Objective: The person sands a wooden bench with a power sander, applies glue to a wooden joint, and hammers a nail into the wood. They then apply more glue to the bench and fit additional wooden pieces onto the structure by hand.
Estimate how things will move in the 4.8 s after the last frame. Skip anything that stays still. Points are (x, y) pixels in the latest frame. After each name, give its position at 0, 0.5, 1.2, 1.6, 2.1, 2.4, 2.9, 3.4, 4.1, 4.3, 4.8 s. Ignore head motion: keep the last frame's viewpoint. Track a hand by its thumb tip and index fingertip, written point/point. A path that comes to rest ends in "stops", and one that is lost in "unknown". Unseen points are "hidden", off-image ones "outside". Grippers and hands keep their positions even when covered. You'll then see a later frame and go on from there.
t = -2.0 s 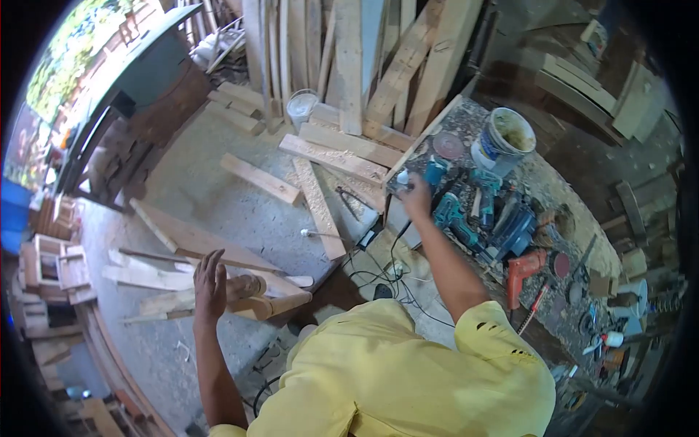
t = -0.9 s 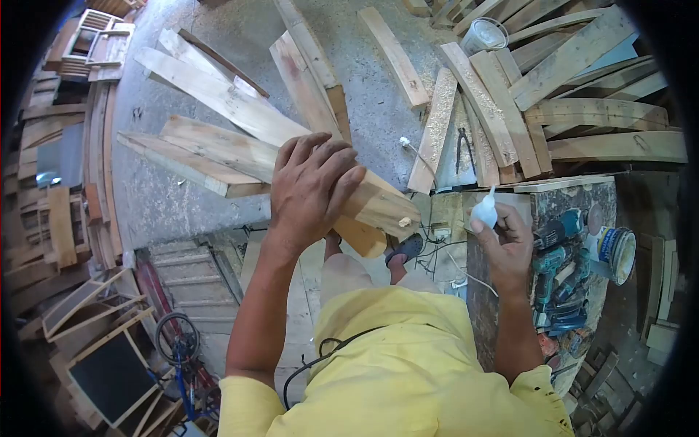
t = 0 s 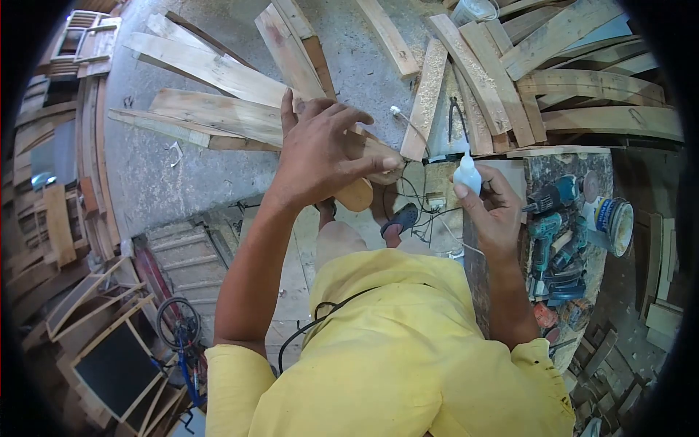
small white glue bottle: (466, 176) (446, 189) (446, 186) (441, 185) (436, 184) stops
left hand: (393, 172)/(363, 126) (374, 128)/(362, 115) (355, 111)/(360, 112) (355, 110)/(359, 112) (354, 110)/(361, 112) (354, 110)/(361, 112) (353, 109)/(361, 111) (351, 108)/(360, 109) (350, 106)/(360, 109) (349, 107)/(359, 111) (349, 107)/(357, 102)
right hand: (457, 189)/(461, 170) (435, 196)/(438, 183) (434, 189)/(436, 180) (429, 188)/(433, 179) (423, 187)/(426, 179) stops

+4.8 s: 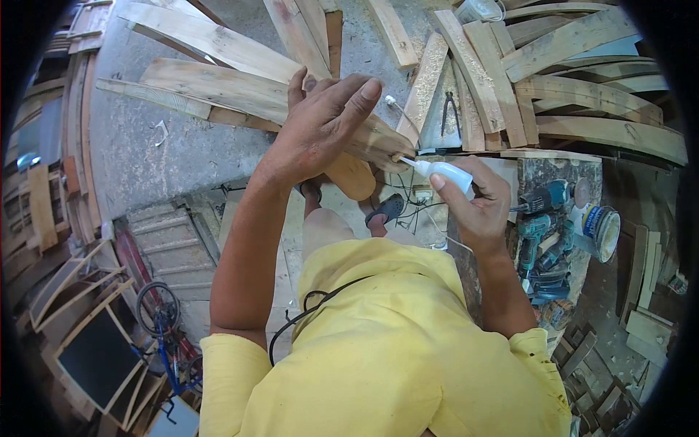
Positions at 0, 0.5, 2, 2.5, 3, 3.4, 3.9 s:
small white glue bottle: (448, 176) (449, 176) (458, 179) (458, 179) (432, 171) (414, 165) (458, 154)
left hand: (370, 90)/(372, 87) (370, 89)/(374, 85) (370, 85)/(380, 88) (352, 76)/(375, 79) (121, 186)/(182, 122) (132, 191)/(173, 144) (300, 167)/(295, 135)

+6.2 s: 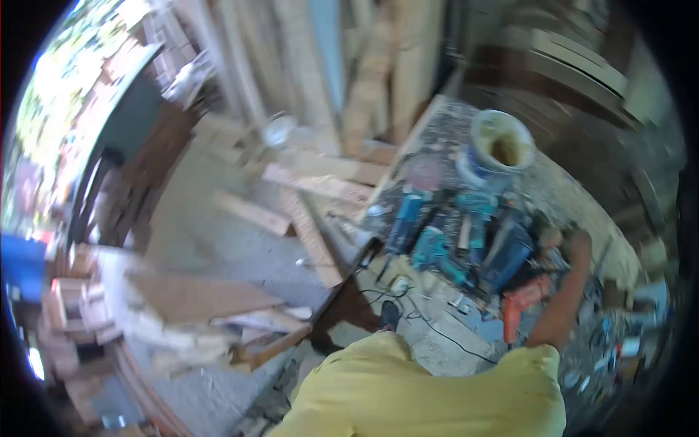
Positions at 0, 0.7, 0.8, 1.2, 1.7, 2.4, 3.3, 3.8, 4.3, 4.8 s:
left hand: (240, 433)/(236, 430) (172, 391)/(170, 391) (164, 379)/(162, 378) (161, 380)/(157, 382) (170, 375)/(170, 365) (209, 368)/(203, 341) (211, 363)/(205, 342) (221, 364)/(204, 343) stops
right hand: (573, 237)/(576, 238) (571, 213)/(573, 205) (574, 211)/(576, 205) (351, 353)/(358, 342) (220, 366)/(226, 362) (221, 367)/(224, 366) (220, 363)/(238, 350) (341, 376)/(356, 371) (565, 287)/(566, 284) (550, 231)/(556, 223)

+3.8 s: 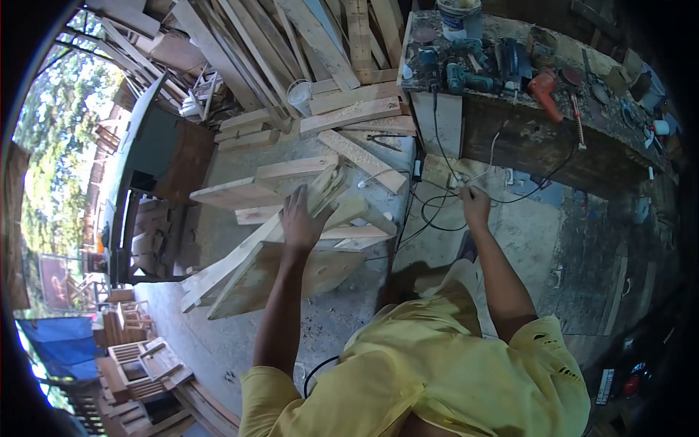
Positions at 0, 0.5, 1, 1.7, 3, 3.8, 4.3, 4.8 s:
left hand: (326, 211)/(303, 184) (319, 204)/(306, 186) (322, 205)/(305, 185) (325, 198)/(308, 177) (331, 193)/(313, 179) (332, 193)/(316, 179) (330, 196)/(314, 178) (331, 191)/(313, 172)
right hand: (452, 196)/(462, 189) (546, 36)/(547, 39) (536, 59)/(539, 57) (493, 60)/(490, 61) (343, 179)/(351, 161) (343, 186)/(343, 156) (487, 131)/(485, 141) (541, 34)/(541, 35)

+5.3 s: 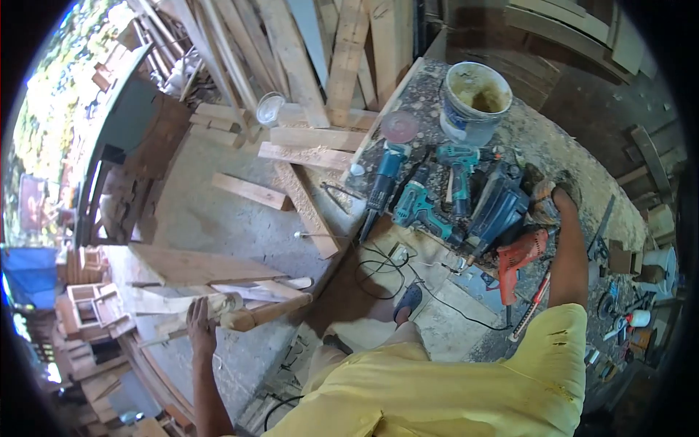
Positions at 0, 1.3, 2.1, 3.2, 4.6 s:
right hand: (552, 187)/(547, 188) (226, 323)/(227, 319) (227, 316)/(229, 288) (377, 355)/(375, 358) (354, 169)/(361, 160)

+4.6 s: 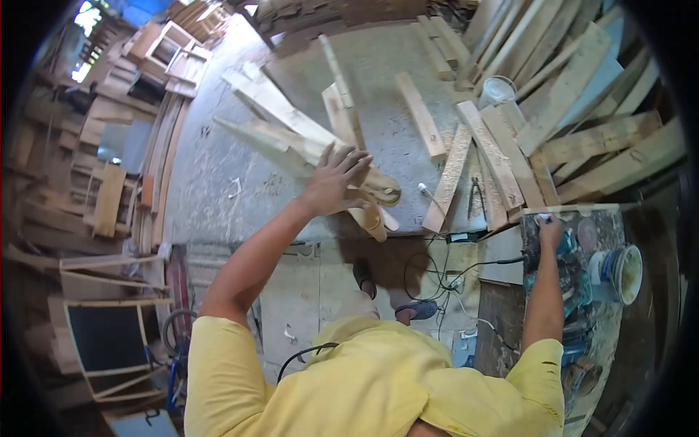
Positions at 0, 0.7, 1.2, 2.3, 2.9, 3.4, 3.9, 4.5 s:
small white glue bottle: (543, 219) (518, 250) (432, 245) (392, 218) (391, 216) (389, 216) stops
right hand: (538, 217)/(545, 217) (521, 246)/(522, 247) (424, 246)/(434, 240) (386, 218)/(397, 214) (387, 215)/(396, 210) stops

